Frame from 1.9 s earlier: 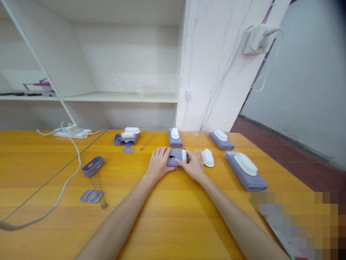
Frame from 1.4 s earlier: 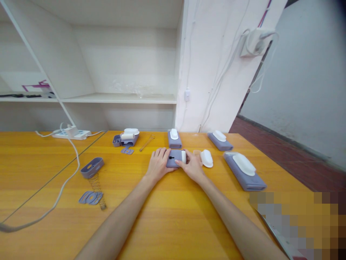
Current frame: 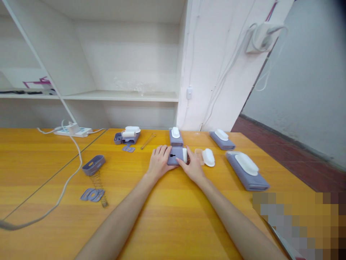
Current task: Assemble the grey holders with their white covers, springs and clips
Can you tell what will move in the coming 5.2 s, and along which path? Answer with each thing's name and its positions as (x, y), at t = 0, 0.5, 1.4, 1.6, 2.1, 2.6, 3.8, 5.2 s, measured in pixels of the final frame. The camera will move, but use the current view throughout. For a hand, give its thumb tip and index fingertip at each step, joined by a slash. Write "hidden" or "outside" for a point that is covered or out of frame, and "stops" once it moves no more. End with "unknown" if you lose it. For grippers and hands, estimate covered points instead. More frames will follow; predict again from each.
right hand: (178, 158)/(185, 145) (178, 158)/(185, 145) (178, 158)/(184, 145) (179, 158)/(185, 145) (178, 158)/(183, 148) (178, 158)/(183, 148) (178, 159)/(183, 149) (194, 154)/(190, 151)

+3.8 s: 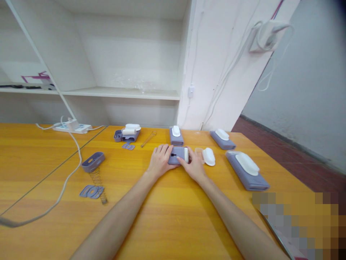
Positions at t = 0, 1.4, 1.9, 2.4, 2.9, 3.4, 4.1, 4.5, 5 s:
grey holder body with white roller: (177, 155) (175, 152) (174, 150) (173, 150) (172, 149) (173, 150) (172, 149) (172, 149) (175, 152)
translucent pink end cap: (200, 154) (198, 150) (197, 150) (188, 155) (185, 155) (186, 156) (187, 156) (188, 155) (191, 157)
left hand: (178, 163)/(174, 147) (180, 161)/(171, 144) (180, 159)/(170, 144) (179, 158)/(169, 143) (179, 157)/(168, 142) (179, 157)/(168, 142) (179, 157)/(168, 142) (178, 157)/(168, 142) (181, 161)/(172, 144)
right hand: (179, 157)/(184, 147) (195, 153)/(191, 149) (192, 156)/(193, 151) (186, 159)/(186, 150) (187, 159)/(188, 149) (186, 159)/(187, 147) (185, 158)/(189, 144) (188, 154)/(195, 142) (196, 150)/(197, 143)

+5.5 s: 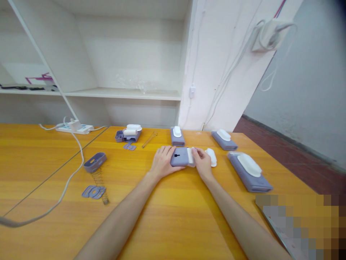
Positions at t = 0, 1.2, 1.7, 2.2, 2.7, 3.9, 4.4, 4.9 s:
white oval brush cover: (211, 157) (211, 157) (211, 157) (211, 157) (211, 157) (211, 157) (210, 154) (200, 153)
right hand: (193, 149)/(191, 149) (193, 150)/(190, 146) (192, 152)/(188, 151) (191, 154)/(189, 153) (192, 154)/(189, 154) (191, 154)/(189, 152) (197, 154)/(203, 146) (200, 157)/(203, 150)

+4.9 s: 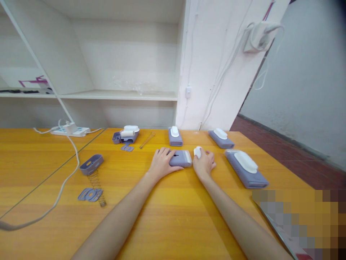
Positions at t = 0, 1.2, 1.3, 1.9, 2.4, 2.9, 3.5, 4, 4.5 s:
white oval brush cover: (198, 152) (179, 152) (178, 151) (174, 152) stops
left hand: (183, 169)/(177, 152) (175, 159)/(177, 150) (172, 158)/(175, 150) (168, 155)/(170, 148) (169, 155)/(170, 149) (167, 154)/(168, 148) (169, 154)/(170, 149) (170, 156)/(172, 150) (171, 157)/(171, 149)
right hand: (197, 156)/(200, 149) (186, 153)/(185, 146) (186, 154)/(185, 147) (181, 156)/(182, 148) (179, 157)/(182, 148) (184, 154)/(182, 149) (183, 155)/(182, 149) (181, 156)/(181, 149) (179, 157)/(180, 152)

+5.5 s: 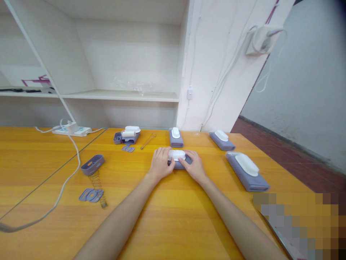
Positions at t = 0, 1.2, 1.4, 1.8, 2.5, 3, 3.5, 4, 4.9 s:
left hand: (173, 159)/(172, 150) (179, 167)/(169, 156) stops

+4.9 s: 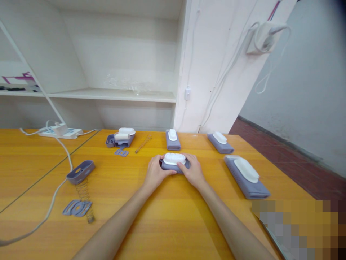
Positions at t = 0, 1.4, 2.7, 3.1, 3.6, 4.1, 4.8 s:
metal coil spring: (85, 201) (85, 201) (85, 201) (133, 211) (171, 166) (184, 158) (186, 160)
flat grey clip plate: (77, 209) hidden (95, 213) (133, 209) (154, 182) (163, 173) (162, 169)
left hand: (176, 171)/(166, 159) (97, 190)/(88, 192) (83, 234)/(98, 215) (128, 211)/(136, 208) (147, 187)/(155, 183) (167, 169)/(169, 169) (167, 166)/(167, 167)
right hand: (179, 162)/(180, 155) (183, 160)/(185, 152) (135, 208)/(127, 204) (138, 194)/(139, 193) (168, 168)/(168, 168) (179, 159)/(177, 159) (181, 159)/(178, 160)

